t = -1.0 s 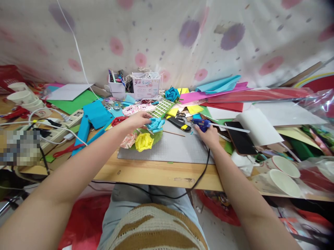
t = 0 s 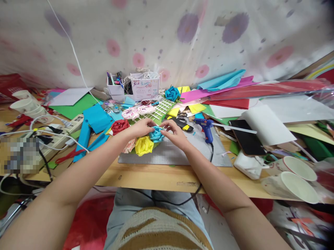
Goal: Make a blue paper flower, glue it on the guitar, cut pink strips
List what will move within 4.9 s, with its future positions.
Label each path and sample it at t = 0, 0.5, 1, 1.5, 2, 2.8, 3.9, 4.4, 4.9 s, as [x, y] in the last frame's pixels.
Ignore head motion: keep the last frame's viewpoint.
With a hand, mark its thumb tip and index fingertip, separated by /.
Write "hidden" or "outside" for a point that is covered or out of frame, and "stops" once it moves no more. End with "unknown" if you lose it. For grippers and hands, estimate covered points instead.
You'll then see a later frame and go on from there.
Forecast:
left hand: [154, 131]/[156, 128] [154, 133]/[156, 128] [157, 133]/[155, 126] [158, 136]/[155, 125] stops
right hand: [160, 131]/[161, 128] [160, 136]/[157, 135] [166, 129]/[165, 126] [166, 129]/[167, 127] stops

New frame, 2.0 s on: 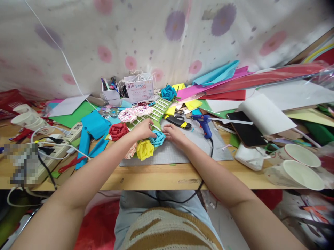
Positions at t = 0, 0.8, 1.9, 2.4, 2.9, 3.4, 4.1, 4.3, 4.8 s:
green paper guitar with flowers: [156, 113] [156, 113] [156, 113] [156, 113] [156, 113] [156, 113] [156, 113] [156, 113] [148, 119]
left hand: [156, 137]/[153, 125] [156, 135]/[153, 124] [155, 134]/[151, 124] [155, 138]/[151, 127] [155, 136]/[150, 125] [154, 137]/[149, 125] [138, 119]/[135, 115] [122, 117]/[120, 116] [110, 124]/[110, 128]

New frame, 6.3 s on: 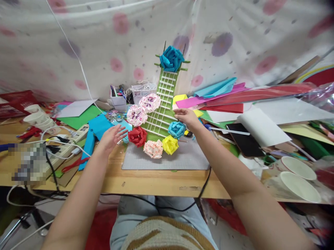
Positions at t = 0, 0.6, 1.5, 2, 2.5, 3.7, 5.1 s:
light blue paper flower: [177, 129] [174, 104] [166, 100] stops
green paper guitar with flowers: [162, 108] [160, 82] [152, 85] stops
pink crepe paper sheet: [210, 99] [210, 99] [210, 99] [210, 99] [203, 96] [197, 90] [149, 116]
left hand: [121, 125]/[122, 127] [131, 131]/[128, 129] [136, 135]/[133, 131] [135, 136]/[132, 132] [133, 135]/[131, 132] [141, 128]/[138, 127] [120, 128]/[118, 127]
right hand: [174, 117]/[174, 112] [172, 92]/[173, 88] [173, 94]/[174, 93] [180, 114]/[184, 111] [182, 104]/[184, 103] [186, 96]/[182, 89] unknown

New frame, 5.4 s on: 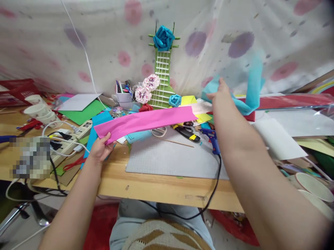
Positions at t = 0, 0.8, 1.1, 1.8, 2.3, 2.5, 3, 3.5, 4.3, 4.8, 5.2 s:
pink crepe paper sheet: [146, 122] [148, 136] [150, 153] [154, 158] [154, 158] [154, 158] [157, 156] [142, 133] [148, 158] [153, 155] [152, 148]
left hand: [113, 132]/[110, 130] [100, 139]/[100, 137] [105, 144]/[105, 137] [128, 134]/[128, 128] [144, 136]/[146, 133] [156, 145]/[155, 141] [145, 153]/[143, 145] [127, 129]/[125, 124] [145, 168]/[148, 151] [132, 150]/[137, 147] [131, 134]/[132, 134]

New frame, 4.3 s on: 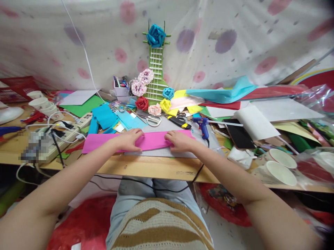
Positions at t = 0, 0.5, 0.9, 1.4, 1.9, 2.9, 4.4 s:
pink crepe paper sheet: [144, 142] [148, 138] [147, 133] [148, 137] [149, 141] [149, 140] [148, 135]
white-handled scissors: [151, 120] [151, 120] [151, 120] [151, 120] [151, 120] [151, 120] [172, 122]
left hand: [141, 150]/[144, 137] [129, 135]/[134, 134] [128, 121]/[129, 122] [131, 123]/[130, 125] [132, 127]/[133, 128] [150, 124]/[151, 121] [136, 121]/[140, 121]
right hand: [172, 147]/[166, 142] [172, 125]/[170, 125] [170, 121]/[170, 122] [168, 123]/[170, 126] [168, 127]/[170, 130] [171, 122]/[170, 121] [175, 127]/[173, 124]

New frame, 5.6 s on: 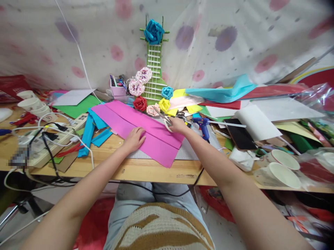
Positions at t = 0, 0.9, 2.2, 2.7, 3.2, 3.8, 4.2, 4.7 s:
pink crepe paper sheet: [141, 131] [138, 130] [143, 140] [143, 140] [144, 130] [144, 130] [143, 133] [143, 136]
white-handled scissors: [166, 122] [156, 133] [174, 123] [171, 124] [166, 132] [174, 128] [173, 128] [159, 130]
left hand: [145, 136]/[146, 132] [128, 145]/[133, 131] [115, 137]/[119, 140] [116, 134]/[119, 138] [133, 120]/[135, 120] [139, 144]/[144, 136] [132, 147]/[135, 148] [138, 138]/[135, 128]
right hand: [168, 126]/[169, 124] [160, 137]/[162, 133] [174, 128]/[174, 127] [171, 126]/[174, 126] [163, 141]/[168, 133] [172, 134]/[173, 133] [172, 136]/[174, 133] [160, 136]/[165, 131]

